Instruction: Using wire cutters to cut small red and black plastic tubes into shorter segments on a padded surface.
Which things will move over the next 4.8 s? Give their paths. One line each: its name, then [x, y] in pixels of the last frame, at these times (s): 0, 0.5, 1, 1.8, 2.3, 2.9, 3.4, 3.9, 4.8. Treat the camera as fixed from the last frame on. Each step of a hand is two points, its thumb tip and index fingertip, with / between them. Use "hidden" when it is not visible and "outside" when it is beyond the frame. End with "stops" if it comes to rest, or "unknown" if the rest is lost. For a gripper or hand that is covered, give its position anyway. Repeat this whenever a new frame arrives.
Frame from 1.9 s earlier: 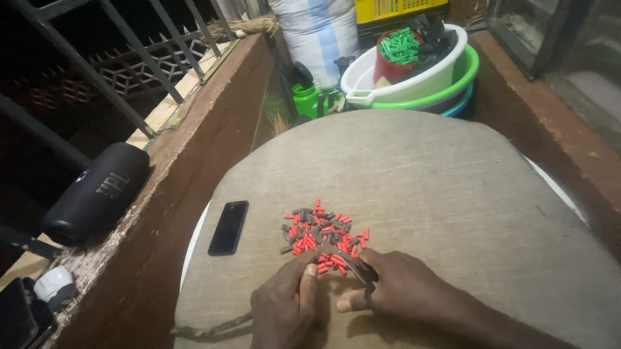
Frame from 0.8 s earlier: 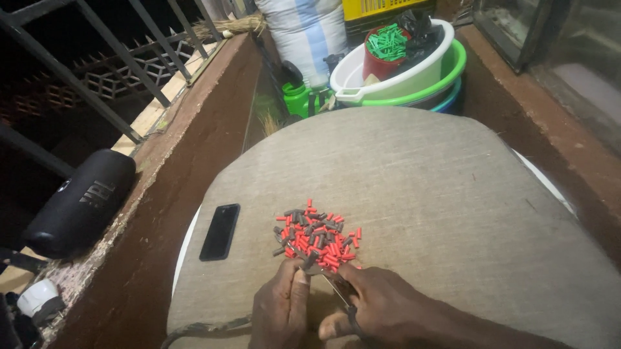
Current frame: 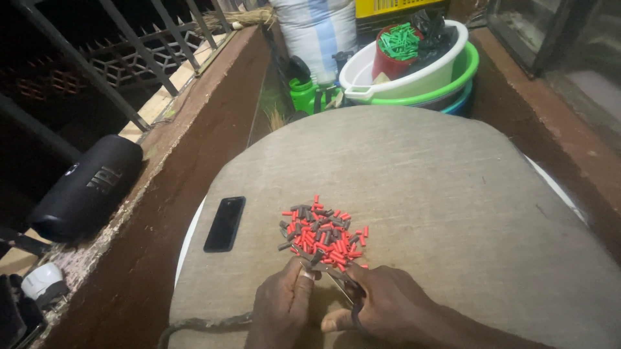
metal cutters with black handles: [342, 282] [347, 278] [358, 265] [350, 276] [346, 278] [347, 281] [343, 281] [348, 284] [359, 265]
long black plastic tube: [217, 324] [218, 326] [216, 321] [222, 309] [218, 311] [211, 315] stops
left hand: [306, 272]/[315, 277] [309, 269]/[315, 270] [295, 263]/[299, 240] [307, 265]/[320, 274] [310, 267]/[321, 268] [305, 268]/[312, 278] [305, 268]/[313, 284] [310, 275]/[312, 296] [293, 259]/[304, 250]
right hand: [322, 327]/[354, 302] [332, 317]/[362, 301] [342, 311]/[364, 286] [337, 327]/[341, 281] [331, 328]/[352, 297] [329, 328]/[362, 299] [322, 327]/[360, 300] [332, 337]/[360, 303] [344, 310]/[374, 286]

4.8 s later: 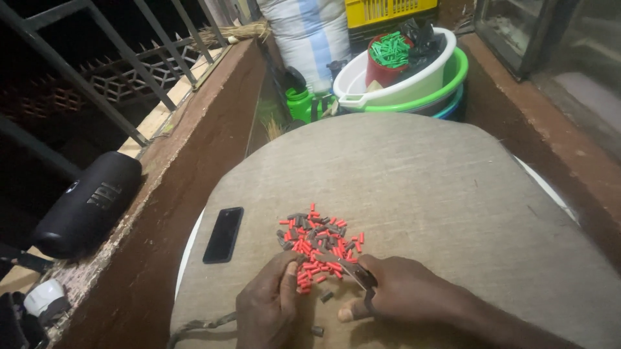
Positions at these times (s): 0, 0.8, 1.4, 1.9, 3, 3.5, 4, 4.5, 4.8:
metal cutters with black handles: [354, 271] [345, 287] [338, 286] [342, 285] [342, 290] [346, 286] [356, 271] [351, 284] [353, 286]
long black plastic tube: [210, 324] [221, 320] [221, 321] [221, 317] [216, 320] [215, 321] [207, 312] [227, 321] [227, 321]
left hand: [290, 267]/[301, 258] [308, 278]/[319, 288] [297, 275]/[307, 291] [303, 277]/[311, 292] [302, 282]/[303, 303] [305, 285]/[309, 300] [297, 272]/[303, 249] [310, 275]/[318, 278] [313, 276]/[319, 279]
right hand: [340, 317]/[370, 292] [331, 339]/[339, 288] [322, 328]/[340, 302] [324, 331]/[351, 301] [325, 330]/[355, 304] [332, 328]/[359, 305] [343, 316]/[367, 291] [341, 336]/[346, 294] [340, 338]/[336, 284]

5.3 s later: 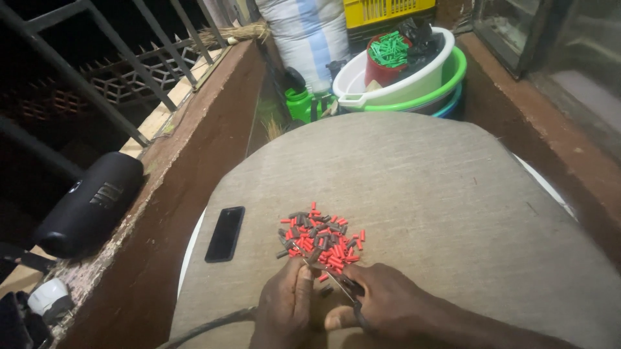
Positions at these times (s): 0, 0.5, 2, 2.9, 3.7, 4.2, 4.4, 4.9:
metal cutters with black handles: [343, 284] [346, 286] [345, 287] [363, 268] [352, 277] [350, 281] [351, 280] [349, 284]
long black plastic tube: [219, 322] [211, 325] [217, 323] [213, 307] [233, 326] [199, 336] [200, 333] [195, 327]
left hand: [306, 269]/[308, 285] [309, 273]/[311, 292] [309, 281]/[309, 296] [302, 268]/[310, 247] [317, 266]/[327, 265] [308, 264]/[314, 287] [312, 271]/[322, 285] [309, 270]/[310, 293]
right hand: [323, 324]/[359, 300] [331, 339]/[354, 300] [328, 331]/[360, 303] [352, 306]/[351, 283] [339, 326]/[339, 286] [335, 314]/[365, 300] [333, 335]/[366, 293] [331, 322]/[363, 303]

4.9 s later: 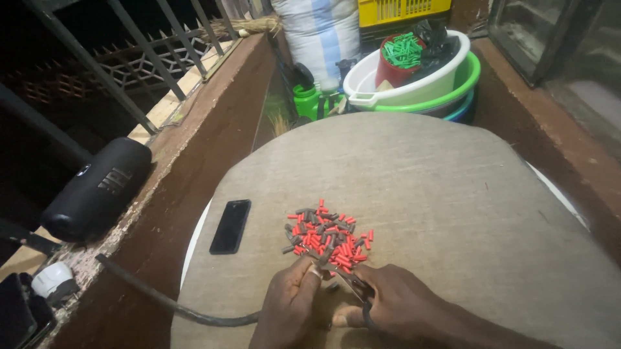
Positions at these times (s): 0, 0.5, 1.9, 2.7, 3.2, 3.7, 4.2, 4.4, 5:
metal cutters with black handles: [355, 283] [359, 280] [375, 271] [360, 277] [360, 279] [358, 281] [362, 282] [362, 283] [377, 270]
long black plastic tube: [199, 317] [196, 316] [212, 322] [215, 323] [211, 324] [212, 321] stops
left hand: [315, 266]/[315, 290] [317, 272]/[333, 286] [315, 258]/[324, 243] [323, 265]/[335, 269] [320, 266]/[328, 280] [320, 271]/[336, 282] [321, 273]/[320, 293] [324, 279]/[338, 291] [313, 264]/[322, 249]
right hand: [335, 320]/[368, 302] [345, 321]/[368, 299] [362, 316]/[385, 290] [340, 326]/[363, 294] [345, 315]/[370, 296] [343, 317]/[370, 300] [348, 323]/[372, 300] [348, 328]/[367, 295] [362, 311]/[381, 290]

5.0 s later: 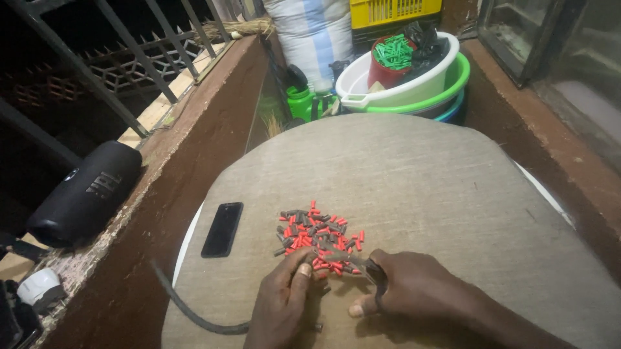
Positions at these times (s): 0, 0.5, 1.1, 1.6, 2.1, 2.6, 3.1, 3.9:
metal cutters with black handles: [368, 270] [358, 276] [351, 279] [355, 279] [354, 280] [355, 280] [352, 283] [360, 285]
long black plastic tube: [202, 323] [211, 321] [210, 320] [212, 314] [210, 310] [212, 307] [219, 302] [214, 303]
left hand: [304, 266]/[314, 251] [321, 267]/[335, 273] [313, 267]/[323, 278] [322, 275]/[325, 286] [315, 275]/[327, 286] [311, 277]/[326, 288] [317, 278]/[325, 292] [318, 286]/[321, 304]
right hand: [352, 312]/[371, 290] [342, 327]/[370, 296] [335, 325]/[361, 293] [338, 337]/[359, 294] [334, 319]/[363, 301] [340, 326]/[370, 296] [335, 326]/[361, 295] [352, 330]/[369, 307]

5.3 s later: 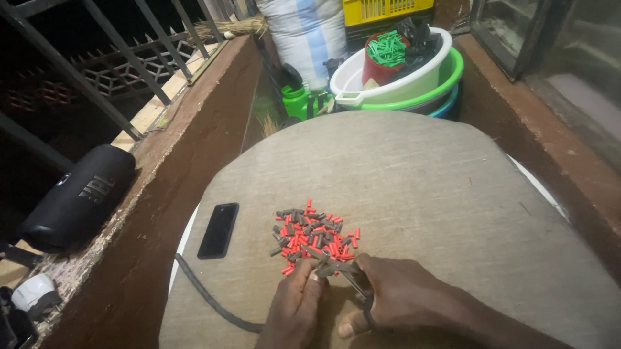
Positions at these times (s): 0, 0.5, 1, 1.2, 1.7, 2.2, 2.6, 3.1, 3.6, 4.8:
long black plastic tube: [217, 307] [210, 308] [215, 306] [213, 303] [211, 302] [219, 296] [218, 294] [210, 301] [217, 299] [227, 287]
left hand: [321, 268]/[332, 281] [308, 266]/[325, 276] [320, 274]/[325, 292] [316, 277]/[327, 288] [309, 278]/[321, 292] [316, 281]/[328, 296] [311, 276]/[320, 297] [308, 279]/[320, 284] [313, 270]/[327, 272] [315, 266]/[329, 286]
right hand: [340, 332]/[362, 295] [330, 315]/[365, 295] [344, 336]/[365, 295] [341, 319]/[362, 289] [336, 321]/[364, 294] [338, 333]/[359, 298] [341, 319]/[359, 299] [350, 311]/[368, 288] [346, 324]/[363, 287] [331, 324]/[359, 294]

